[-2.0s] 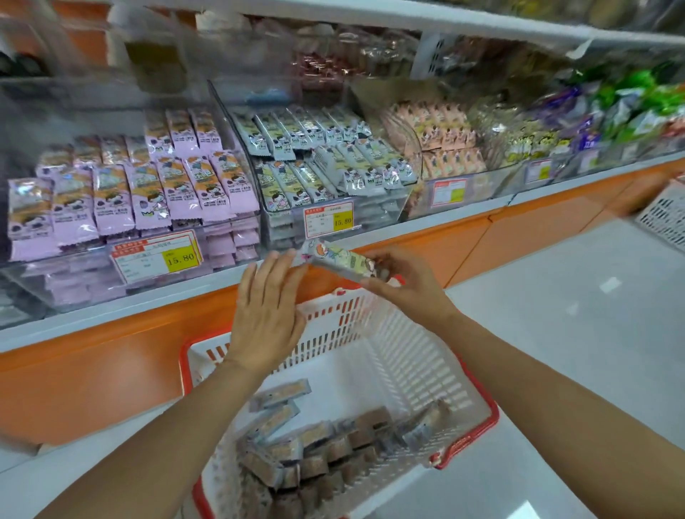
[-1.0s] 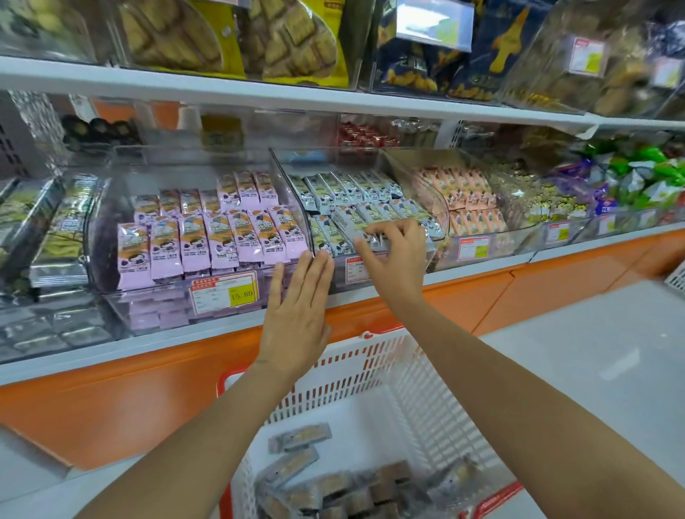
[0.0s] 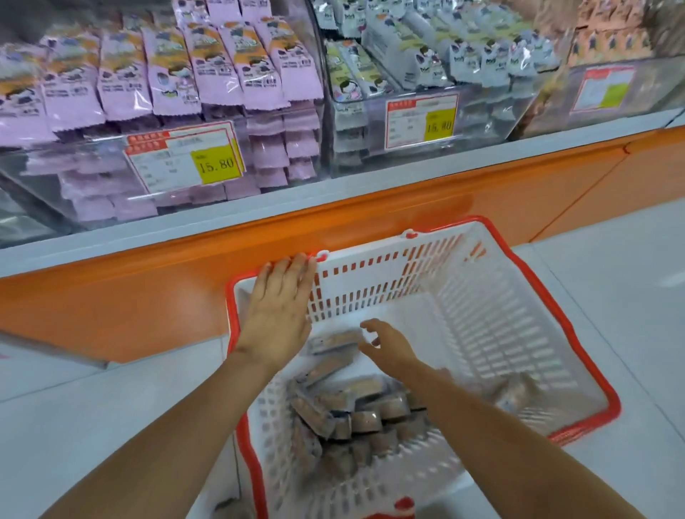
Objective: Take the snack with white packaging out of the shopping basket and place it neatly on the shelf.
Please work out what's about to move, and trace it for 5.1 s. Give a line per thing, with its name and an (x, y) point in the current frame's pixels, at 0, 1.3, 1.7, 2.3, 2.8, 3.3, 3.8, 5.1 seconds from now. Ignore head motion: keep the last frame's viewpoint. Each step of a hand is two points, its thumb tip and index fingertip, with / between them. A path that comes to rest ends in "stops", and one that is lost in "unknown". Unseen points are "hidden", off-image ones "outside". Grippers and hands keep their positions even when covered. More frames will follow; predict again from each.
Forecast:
white snack packet: (335, 341) (393, 234) (461, 108) (378, 37) (393, 51) stops
white snack packet: (325, 368) (325, 368) (325, 368) (325, 368) (325, 368) (325, 368) (329, 360) (451, 81)
left hand: (298, 319)/(304, 263) (395, 240)/(392, 227) (376, 175)/(376, 125) (338, 180)/(340, 86) (322, 278)/(334, 226) (301, 293)/(304, 238) (306, 286)/(309, 235) (347, 176)/(346, 106)
right hand: (358, 339)/(361, 322) (402, 252)/(412, 209) (480, 154)/(482, 113) (371, 46)/(401, 52) (386, 202)/(393, 194) (347, 356)/(345, 340) (345, 356)/(343, 344) (473, 113)/(480, 72)

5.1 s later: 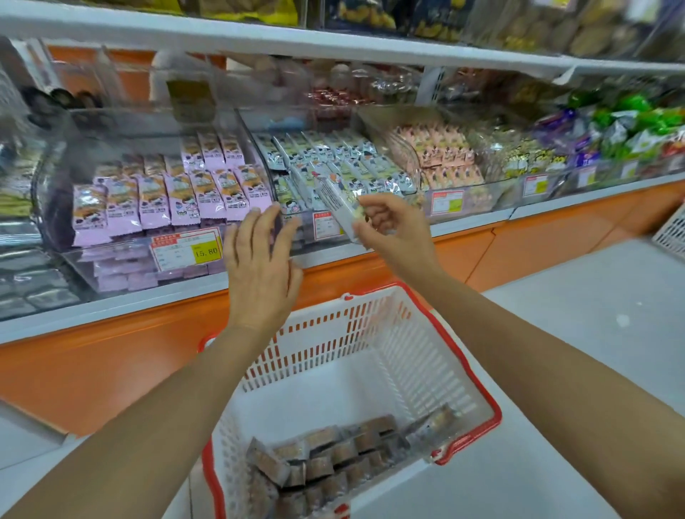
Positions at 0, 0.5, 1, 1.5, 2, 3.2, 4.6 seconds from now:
white snack packet: (342, 209) (288, 182) (293, 193) stops
white snack packet: (291, 449) (291, 449) (291, 449) (291, 449) (291, 449) (353, 268) (366, 128)
left hand: (289, 258)/(288, 219) (272, 260)/(265, 211) (288, 300)/(296, 267) (261, 342)/(268, 299) (263, 338)/(270, 297) (346, 271)/(348, 257) (313, 157)/(293, 156)
right hand: (357, 224)/(359, 204) (285, 187)/(296, 190) (320, 244)/(321, 244) (298, 402)/(301, 394) (298, 448)/(300, 441) (366, 297)/(367, 270) (371, 134)/(380, 127)

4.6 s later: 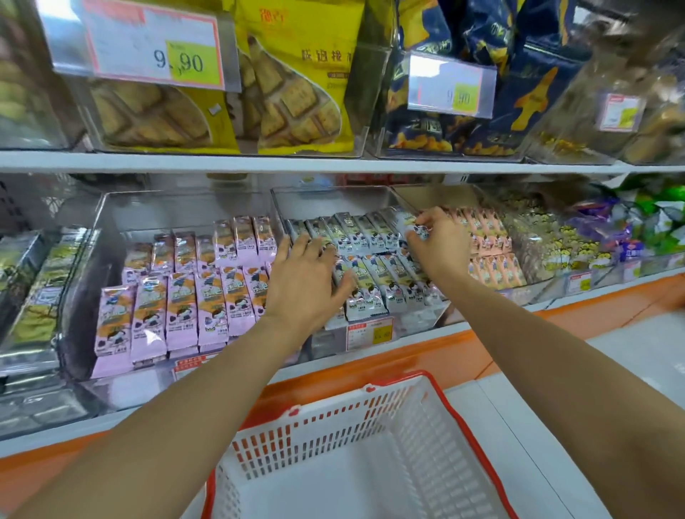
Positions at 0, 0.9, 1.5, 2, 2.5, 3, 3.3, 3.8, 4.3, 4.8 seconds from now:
white snack packet: outside outside outside outside outside (342, 466) (374, 428) (442, 345) (415, 280) (395, 232)
left hand: (353, 267)/(328, 250) (345, 275)/(336, 258) (337, 428)/(356, 395) (304, 456)/(313, 403) (305, 450)/(314, 402) (327, 449)/(328, 405) (372, 419)/(369, 405) (410, 354)/(413, 346) (342, 310)/(332, 290) (344, 291)/(329, 256)
right hand: (409, 229)/(419, 222) (406, 232)/(409, 221) (392, 383)/(392, 387) (332, 507)/(335, 498) outside (349, 451)/(354, 445) (373, 409)/(377, 390) (451, 360)/(450, 334) (420, 281)/(429, 278) (397, 239)/(407, 231)

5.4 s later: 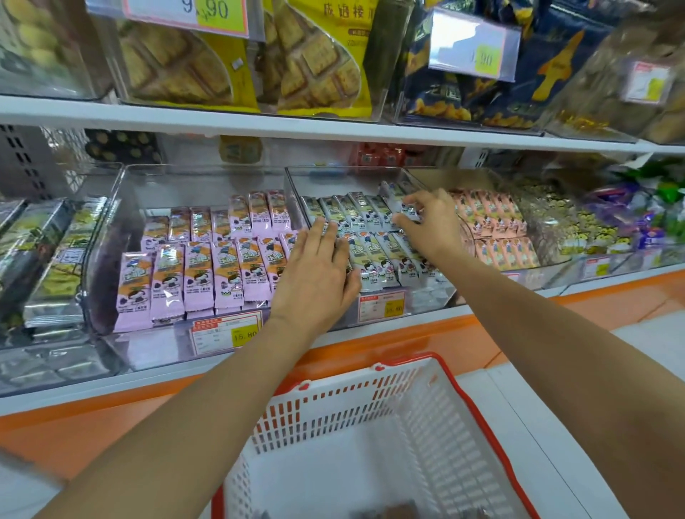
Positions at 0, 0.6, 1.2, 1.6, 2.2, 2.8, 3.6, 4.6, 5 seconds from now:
white snack packet: outside outside outside outside (383, 414) (405, 391) (443, 302) (390, 202) (380, 203)
left hand: (357, 263)/(342, 233) (343, 388)/(350, 363) (302, 408)/(319, 361) (309, 404)/(322, 359) (369, 393)/(368, 406) (396, 403)/(394, 382) (441, 309)/(421, 305) (347, 263)/(328, 221) (354, 266)/(333, 228)
right hand: (394, 215)/(403, 202) (393, 330)/(396, 342) (294, 515)/(299, 503) outside/(289, 513) (402, 421)/(392, 402) (422, 379)/(421, 360) (450, 343)/(463, 316) (395, 209)/(409, 203) (384, 210)/(394, 205)

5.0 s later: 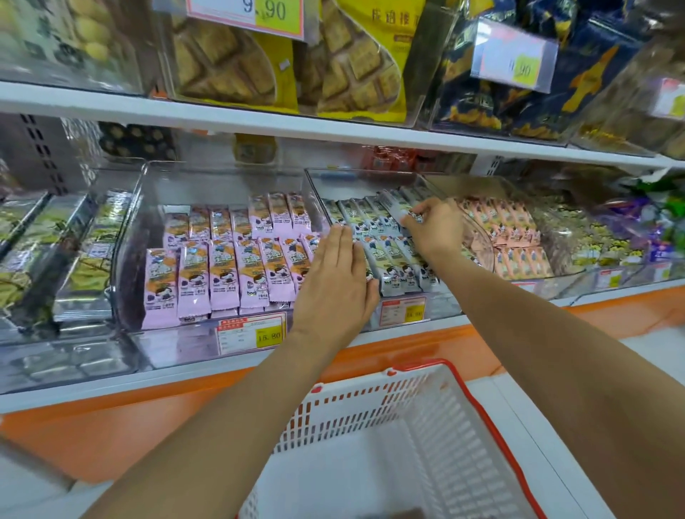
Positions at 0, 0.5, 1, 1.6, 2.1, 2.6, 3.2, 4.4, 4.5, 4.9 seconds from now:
white snack packet: outside outside outside outside outside (399, 405) (401, 379) (400, 207) (393, 205) (392, 206)
left hand: (379, 271)/(358, 231) (383, 334)/(399, 302) (317, 425)/(335, 371) (329, 410)/(338, 361) (334, 412)/(341, 361) (388, 402)/(394, 391) (403, 380)/(400, 366) (366, 267)/(349, 235) stops
right hand: (404, 215)/(413, 211) (422, 249)/(421, 257) (370, 422)/(374, 425) outside (370, 514)/(371, 515) (408, 399)/(407, 400) (428, 384)/(419, 366) (400, 216)/(418, 209) (393, 215)/(409, 207) (381, 216)/(398, 208)

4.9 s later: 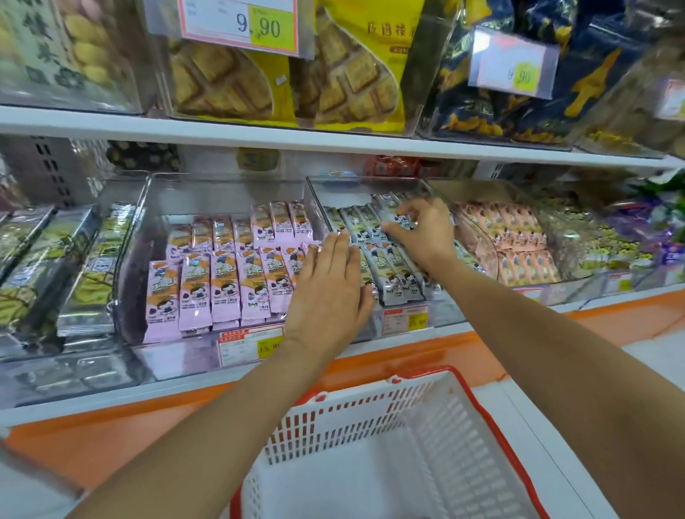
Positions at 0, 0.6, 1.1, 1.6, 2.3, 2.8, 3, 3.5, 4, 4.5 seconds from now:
white snack packet: outside outside outside outside (423, 406) (450, 325) (445, 274) (386, 216) (377, 222) (387, 232)
left hand: (368, 279)/(350, 244) (394, 386)/(400, 362) (338, 435)/(348, 385) (337, 432)/(348, 387) (431, 421)/(424, 397) (445, 332)/(432, 310) (382, 294)/(383, 272) (370, 291)/(356, 248) (376, 297)/(360, 259) (380, 388)/(389, 360)
right hand: (382, 223)/(398, 214) (431, 335)/(437, 356) outside/(395, 509) outside (436, 378)/(433, 386) (468, 356)/(476, 335) (461, 297)/(471, 282) (389, 225)/(400, 218) (380, 230)/(390, 223) (414, 341)/(419, 358)

